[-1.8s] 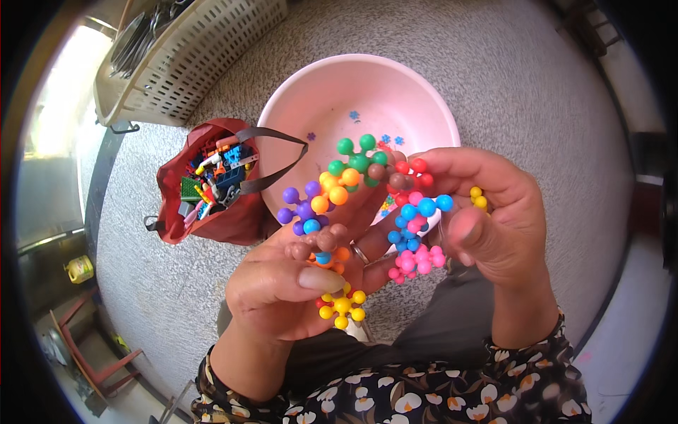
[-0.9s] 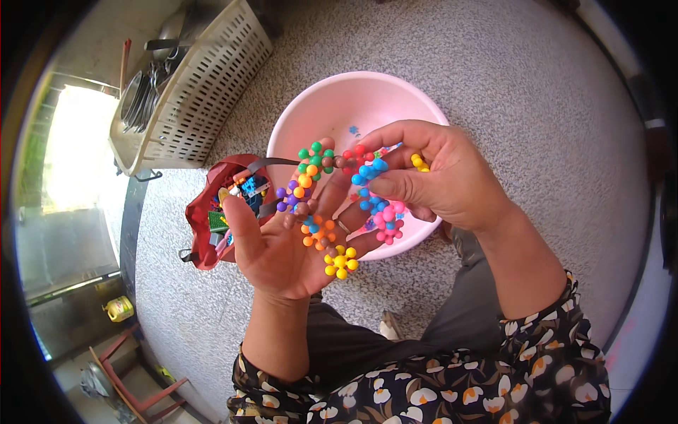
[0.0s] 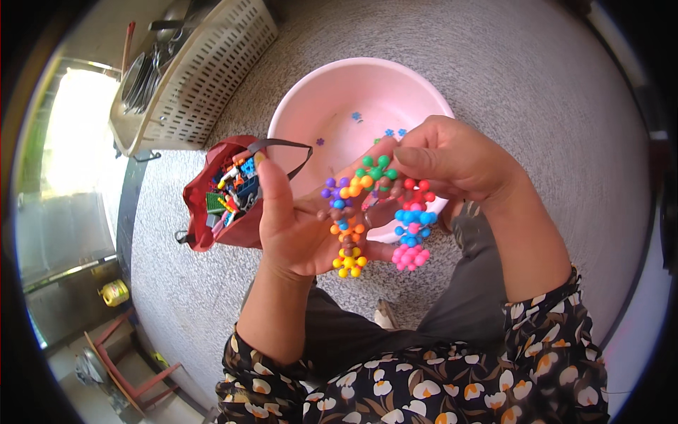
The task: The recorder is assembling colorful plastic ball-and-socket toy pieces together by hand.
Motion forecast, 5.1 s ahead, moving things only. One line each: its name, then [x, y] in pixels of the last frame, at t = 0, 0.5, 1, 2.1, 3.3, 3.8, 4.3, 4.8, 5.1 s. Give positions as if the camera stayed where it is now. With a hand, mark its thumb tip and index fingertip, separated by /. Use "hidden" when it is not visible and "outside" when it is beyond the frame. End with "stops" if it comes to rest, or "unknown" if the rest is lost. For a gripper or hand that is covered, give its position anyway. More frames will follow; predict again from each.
multicolored ball-and-socket toy assembly: [369, 196] [366, 198] [392, 148] [367, 145] [304, 219] [328, 236] [330, 228] [335, 222] [340, 211]
yellow toy piece: hidden hidden hidden hidden [399, 153] [401, 192] [384, 212] [381, 217] [372, 218]
blue toy piece: hidden hidden hidden hidden [438, 193] [433, 192] [427, 192] [432, 208] [427, 220]
left hand: [260, 157]/[386, 142] [250, 150]/[385, 151] [263, 137]/[359, 113] [271, 135]/[349, 111] [265, 160]/[364, 141] [239, 182]/[387, 156] [237, 205]/[375, 148] [267, 209]/[361, 143] [284, 202]/[354, 138]
right hand: [392, 149]/[382, 184] [397, 170]/[391, 193] [417, 152]/[411, 161] [383, 171]/[368, 163] [405, 148]/[376, 127] [404, 189]/[383, 168] [395, 225]/[383, 184] [389, 232]/[388, 195] [373, 240]/[375, 204]

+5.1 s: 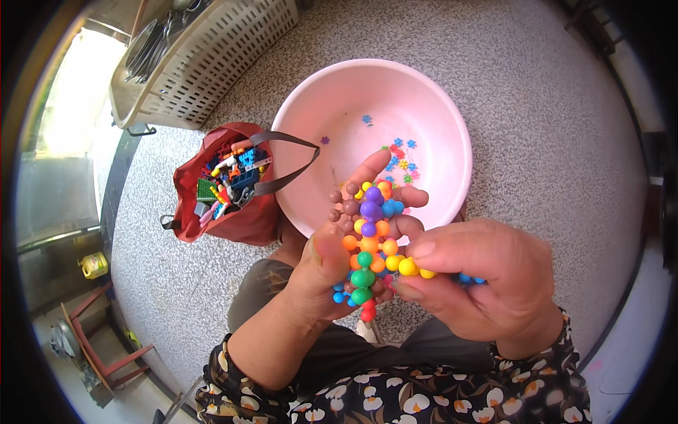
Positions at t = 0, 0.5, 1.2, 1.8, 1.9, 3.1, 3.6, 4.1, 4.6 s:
multicolored ball-and-socket toy assembly: [368, 247] [381, 237] [411, 201] [396, 211] [398, 213] [413, 315] [412, 322] stops
yellow toy piece: [410, 266] [419, 242] [449, 225] [451, 200] [460, 195] [444, 274] [421, 288] [416, 299] [413, 294]
blue toy piece: [471, 279] [463, 261] [485, 246] hidden hidden hidden hidden hidden hidden
left hand: [314, 242]/[385, 156] [347, 208]/[387, 167] [393, 264]/[360, 168] [387, 245]/[371, 189] [390, 249]/[375, 189] [407, 325]/[423, 293] [408, 323]/[423, 291] [415, 321]/[423, 299] [406, 325]/[418, 301]
right hand: [405, 288]/[420, 254] [412, 252]/[409, 224] [429, 231]/[440, 203] [448, 210]/[445, 181] [459, 204]/[453, 175] [453, 305]/[437, 264] [433, 309]/[424, 274] [428, 309]/[425, 285] [424, 313]/[410, 285]

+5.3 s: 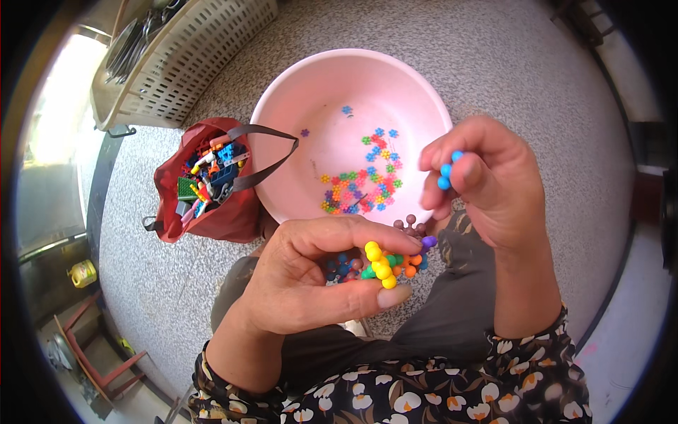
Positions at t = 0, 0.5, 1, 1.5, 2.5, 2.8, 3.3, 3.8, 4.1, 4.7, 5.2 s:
multicolored ball-and-socket toy assembly: [392, 263] [382, 256] [366, 261] [370, 298] [379, 329] [374, 331] [376, 315] [362, 251] [349, 244] [351, 226] [350, 216]
yellow toy piece: [380, 265] [377, 227] [316, 244] [324, 296] [337, 327] [326, 325] [328, 303] [309, 256] [298, 260] [306, 239] [303, 220]
blue toy piece: [450, 172] [452, 166] [448, 176] [435, 214] [409, 266] [406, 269] [406, 273] [488, 191] [408, 263] [393, 239] [380, 224]
left hand: [392, 299]/[409, 245] [360, 247]/[400, 210] [329, 307]/[377, 214] [342, 341]/[355, 259] [362, 372]/[376, 298] [350, 376]/[360, 296] [350, 361]/[377, 268] [364, 314]/[367, 206] [353, 299]/[347, 199] [353, 300]/[342, 194] [346, 248]/[344, 180]
right hand: [462, 159]/[437, 149] [477, 157]/[435, 144] [470, 180]/[433, 157] [456, 215]/[433, 174] [421, 283]/[416, 241] [417, 286]/[411, 245] [422, 293]/[411, 250] [491, 192]/[498, 148] [409, 277]/[416, 245] [392, 267]/[406, 236] [384, 252]/[395, 222]

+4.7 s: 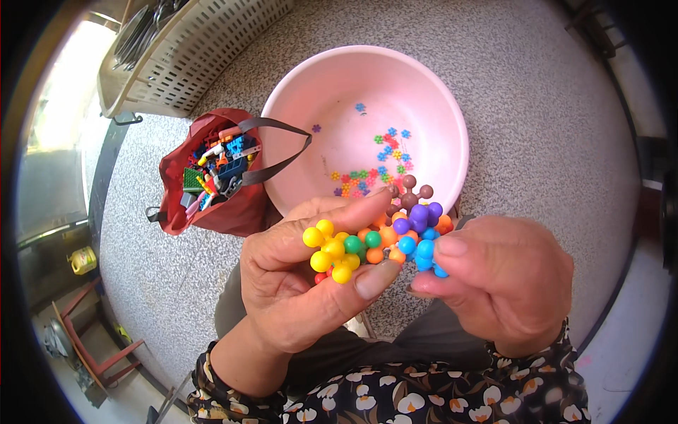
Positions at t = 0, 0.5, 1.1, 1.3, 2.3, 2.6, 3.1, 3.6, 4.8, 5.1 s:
multicolored ball-and-socket toy assembly: [381, 238] [379, 226] [350, 210] [312, 207] [262, 196] [311, 250] [389, 175] [336, 192] [347, 224] [339, 227]
yellow toy piece: [332, 250] [328, 228] [274, 175] [248, 195] [197, 198] [237, 271] [317, 164] [324, 196] [279, 218] [280, 219]
blue toy piece: [424, 253] [409, 236] [341, 186] [319, 196] [248, 208] [342, 282] [419, 162] [380, 186] [377, 228] [375, 231]
pink toy piece: hidden hidden hidden hidden hidden [386, 143] [460, 109] [448, 122] [457, 218] [452, 218]
orange toy piece: hidden hidden hidden hidden [361, 202] [398, 161] [488, 109] [483, 124] [507, 184] [507, 186]
purple toy piece: hidden hidden hidden hidden hidden [396, 148] [480, 148] [484, 185] [515, 262] [510, 264]
left hand: [379, 317]/[373, 203] [373, 261]/[374, 186] [289, 195]/[335, 157] [280, 215]/[303, 160] [207, 214]/[236, 156] [312, 312]/[293, 201] [373, 195]/[356, 113] [367, 213]/[358, 171] [351, 257]/[347, 195] [342, 261]/[340, 197]
right hand: [417, 280]/[444, 254] [409, 264]/[431, 238] [420, 186]/[420, 175] [422, 211]/[419, 198] [358, 207]/[359, 204] [386, 131]/[385, 136] [475, 90]/[455, 97] [472, 119]/[438, 120] [488, 203]/[452, 192] [487, 211]/[448, 201]

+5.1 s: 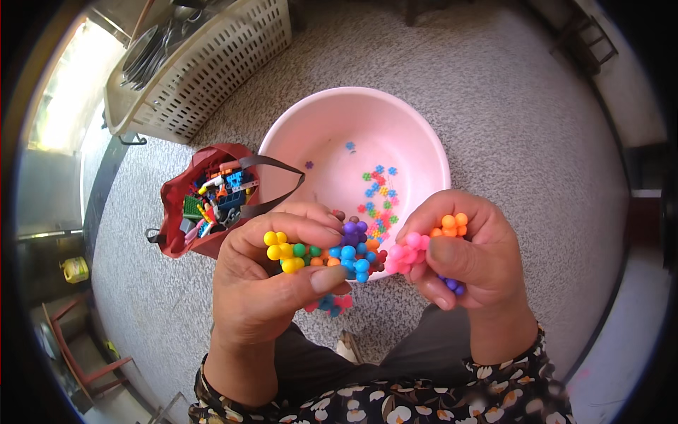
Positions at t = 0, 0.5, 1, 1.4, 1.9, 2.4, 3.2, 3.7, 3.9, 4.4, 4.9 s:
multicolored ball-and-socket toy assembly: [326, 259] [322, 260] [324, 257] [325, 254] [324, 243] [329, 261] [349, 284] [354, 286] [354, 283] [354, 274] [357, 270]
yellow toy piece: [284, 251] [287, 257] [290, 261] [291, 261] [291, 247] [272, 265] [319, 276] [323, 278] [326, 276] [332, 266] [334, 262]
blue toy piece: [353, 262] [355, 259] [357, 249] [356, 248] [354, 234] [348, 257] [374, 288] [377, 291] [375, 286] [370, 273] [372, 270]
pink toy piece: [408, 252] [398, 266] [385, 259] [378, 253] [372, 248] [373, 276] [390, 309] [393, 311] [391, 308] [387, 299] [387, 299]
orange toy piece: [450, 227] [460, 265] [446, 271] [438, 270] [428, 263] [444, 206] [426, 262] [415, 278] [401, 285] [391, 281] [385, 282]
purple toy piece: [453, 284] hidden hidden hidden hidden [454, 264] [469, 250] [469, 258] hidden hidden hidden
left hand: [329, 283]/[328, 237] [340, 286]/[333, 240] [345, 280]/[333, 239] [342, 275]/[333, 236] [341, 264]/[330, 223] [328, 286]/[318, 241] [353, 310]/[359, 266] [358, 308]/[364, 268] [358, 307]/[360, 268] [356, 295]/[361, 261] [358, 291]/[366, 258]
right hand: [433, 247]/[406, 240] [412, 281]/[413, 251] [392, 279]/[397, 255] [389, 270]/[393, 251] [384, 265]/[386, 244] [453, 204]/[413, 207] [435, 271]/[428, 241] [426, 278]/[418, 254] [411, 285]/[411, 266] [402, 278]/[407, 265] [402, 274]/[403, 264]

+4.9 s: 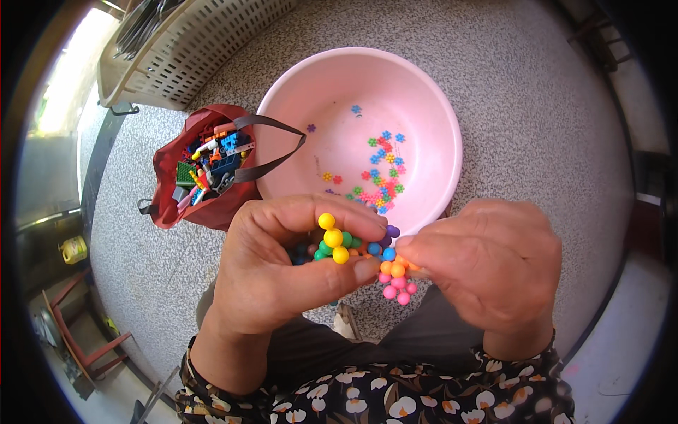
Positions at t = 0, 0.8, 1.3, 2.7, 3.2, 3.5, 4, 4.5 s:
multicolored ball-and-socket toy assembly: [362, 249] [371, 229] [396, 249] [389, 246] [398, 254] [405, 264] [397, 282] [390, 291]
yellow toy piece: [334, 237] [313, 183] [343, 226] [361, 234] [369, 235] [388, 256] [388, 255] [382, 267]
blue toy piece: [381, 250] [419, 212] [454, 247] [408, 186] [416, 200] [419, 209] [425, 242] [428, 258]
pink toy piece: [398, 287] [443, 229] [470, 270] [450, 183] [454, 196] [452, 205] [458, 248] hidden
orange toy piece: [397, 266] [420, 175] [453, 224] [420, 158] [425, 174] [427, 185] [443, 222] [457, 236]
pink toy piece: hidden hidden hidden [499, 246] [483, 274] [482, 261] [499, 227] [482, 265]
purple toy piece: hidden hidden hidden hidden hidden [519, 234] [541, 222] [543, 268]
left hand: [363, 275]/[374, 234] [266, 215]/[369, 158] [327, 267]/[382, 185] [348, 292]/[355, 161] [348, 310]/[378, 191] [349, 313]/[383, 206] [347, 288]/[392, 220] [333, 303]/[399, 236]
right hand: [419, 257]/[422, 244] [458, 216]/[422, 211] [464, 249]/[452, 243] [515, 262]/[503, 202] [507, 295]/[485, 235] [493, 293]/[479, 232] [518, 238]/[497, 190] [486, 281]/[485, 237]

